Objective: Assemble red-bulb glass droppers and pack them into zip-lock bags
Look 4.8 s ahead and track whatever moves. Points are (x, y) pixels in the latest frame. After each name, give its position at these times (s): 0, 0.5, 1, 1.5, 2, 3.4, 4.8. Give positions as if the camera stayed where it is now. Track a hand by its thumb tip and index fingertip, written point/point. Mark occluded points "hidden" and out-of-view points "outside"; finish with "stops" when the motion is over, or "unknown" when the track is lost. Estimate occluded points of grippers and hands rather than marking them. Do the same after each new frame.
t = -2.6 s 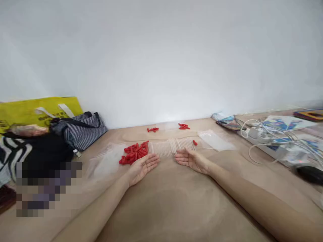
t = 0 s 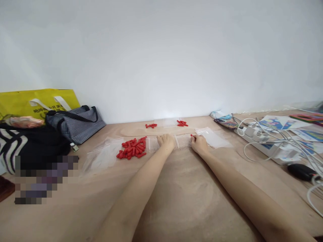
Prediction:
red rubber bulb: (192, 136) (176, 151) (175, 155) (170, 154) (170, 156) (174, 154) (173, 157)
clear glass dropper tube: hidden (156, 160) (162, 158) (164, 155) (164, 157) (166, 156) (165, 158)
right hand: (193, 137)/(191, 138) (177, 153)/(175, 152) (174, 156)/(171, 156) (172, 157)/(167, 158) (170, 160)/(167, 161) (172, 158)/(170, 157) (171, 160)/(169, 161)

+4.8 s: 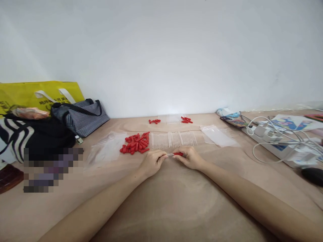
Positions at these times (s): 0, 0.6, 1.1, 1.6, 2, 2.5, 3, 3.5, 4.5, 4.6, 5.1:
red rubber bulb: (178, 154) (180, 152) (207, 130) (197, 128) (194, 132) stops
clear glass dropper tube: (169, 155) (170, 153) (204, 129) hidden hidden hidden (200, 139) stops
red rubber bulb: hidden hidden hidden hidden (154, 151) (158, 150) (162, 150) (161, 151) (163, 156) stops
clear glass dropper tube: hidden hidden hidden hidden hidden (189, 135) (171, 150) (170, 152) (171, 154) stops
left hand: (167, 156)/(169, 159) (168, 155)/(169, 158) (147, 150)/(146, 147) (148, 148)/(147, 149) (156, 151)/(157, 152) (158, 151)/(161, 151) (163, 151)/(166, 151) (164, 152)/(166, 152) (165, 156)/(167, 158) (166, 156)/(167, 157) (168, 158)/(169, 158)
right hand: (174, 157)/(173, 157) (175, 157)/(173, 153) (201, 123)/(202, 123) (196, 131)/(196, 130) (193, 137)/(197, 137) (189, 134)/(190, 137) (177, 153)/(176, 154) (175, 157)/(176, 159) (179, 153)/(176, 157) (178, 154)/(176, 158) (174, 156)/(179, 161)

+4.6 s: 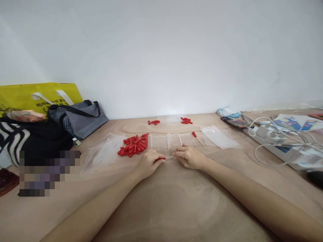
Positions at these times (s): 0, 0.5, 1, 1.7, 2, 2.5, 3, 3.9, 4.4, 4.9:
red rubber bulb: (161, 159) (163, 159) (165, 159) (164, 156) (161, 157) (162, 158) (162, 158) (162, 157) (196, 133) (195, 133)
clear glass dropper tube: (170, 157) (170, 158) (171, 159) (172, 155) (171, 156) (172, 158) (172, 157) (172, 157) (200, 137) hidden
left hand: (165, 159)/(166, 160) (167, 161)/(167, 161) (167, 160)/(168, 162) (162, 153)/(165, 157) (166, 158)/(166, 160) (168, 160)/(168, 162) (167, 160)/(168, 161) (167, 159)/(169, 159) (148, 149)/(147, 145) (144, 148)/(144, 145)
right hand: (177, 157)/(175, 160) (173, 159)/(178, 164) (172, 158)/(175, 166) (174, 153)/(176, 163) (172, 158)/(174, 164) (171, 160)/(176, 167) (173, 159)/(180, 166) (171, 159)/(177, 166) (201, 138)/(199, 135) (198, 139)/(199, 137)

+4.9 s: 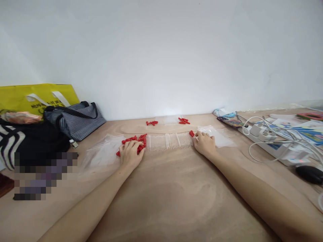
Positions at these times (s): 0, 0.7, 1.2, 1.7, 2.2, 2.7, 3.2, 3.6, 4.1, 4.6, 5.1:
red rubber bulb: hidden (138, 147) (159, 160) (159, 157) (162, 154) (161, 155) (161, 158) (162, 160) (163, 160) (179, 130) (195, 132)
clear glass dropper tube: hidden hidden (173, 154) (169, 158) (170, 152) (170, 155) (170, 157) (171, 159) (171, 160) (188, 134) (200, 137)
left hand: (143, 148)/(143, 146) (143, 146)/(143, 143) (159, 160)/(161, 159) (160, 158)/(162, 159) (163, 155)/(167, 154) (164, 157)/(165, 157) (165, 159)/(166, 160) (166, 161)/(166, 163) (167, 161)/(167, 163) (159, 155)/(158, 144) (160, 158)/(161, 154)
right hand: (196, 139)/(196, 137) (192, 139)/(194, 138) (180, 155)/(182, 157) (172, 159)/(175, 158) (175, 154)/(175, 156) (173, 157)/(175, 161) (174, 159)/(175, 162) (172, 160)/(175, 164) (170, 159)/(173, 165) (191, 139)/(188, 140) (201, 138)/(200, 140)

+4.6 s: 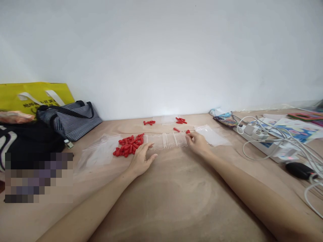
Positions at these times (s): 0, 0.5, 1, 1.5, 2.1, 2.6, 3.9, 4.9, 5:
red rubber bulb: (176, 130) (192, 132) (193, 132) stops
clear glass dropper tube: (185, 134) (196, 137) (197, 138) hidden hidden (198, 139) stops
red rubber bulb: hidden hidden hidden (137, 147) (143, 144) (156, 156) (160, 154) (161, 160) (161, 161)
clear glass dropper tube: hidden hidden hidden hidden (178, 138) (171, 155) (168, 153) (169, 159) (168, 160)
left hand: (156, 154)/(155, 144) (157, 157)/(158, 154) (156, 157)/(157, 156) (140, 147)/(139, 145) (143, 146)/(145, 139) (157, 159)/(159, 152) (161, 154)/(164, 155) (164, 161)/(165, 163) (164, 162)/(165, 164)
right hand: (187, 138)/(185, 140) (197, 137)/(197, 139) (194, 137)/(196, 138) (188, 137)/(189, 138) (185, 141)/(184, 141) (177, 156)/(179, 154) (171, 155)/(171, 158) (170, 160)/(170, 163) (170, 161)/(169, 163)

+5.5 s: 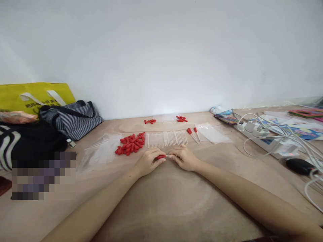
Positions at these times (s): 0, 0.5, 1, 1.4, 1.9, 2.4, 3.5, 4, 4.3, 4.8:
red rubber bulb: (160, 157) (162, 158) (191, 127) (192, 130) stops
clear glass dropper tube: (169, 156) (169, 157) (195, 132) (196, 136) hidden hidden (197, 137) stops
red rubber bulb: hidden hidden hidden hidden hidden (139, 144) (160, 154) (160, 152) (159, 153) (162, 158)
clear glass dropper tube: hidden hidden hidden hidden hidden hidden (171, 150) (168, 152) (168, 154) (169, 157)
left hand: (165, 159)/(167, 158) (163, 158)/(166, 160) (151, 150)/(150, 143) (144, 148)/(142, 143) (141, 146)/(139, 142) (141, 141)/(142, 141) (160, 154)/(163, 154) (161, 153)/(164, 153) (163, 154)/(165, 155) (164, 158)/(166, 160)
right hand: (170, 157)/(169, 160) (172, 158)/(170, 159) (194, 133)/(194, 133) (196, 134)/(196, 135) (187, 136)/(189, 139) unknown

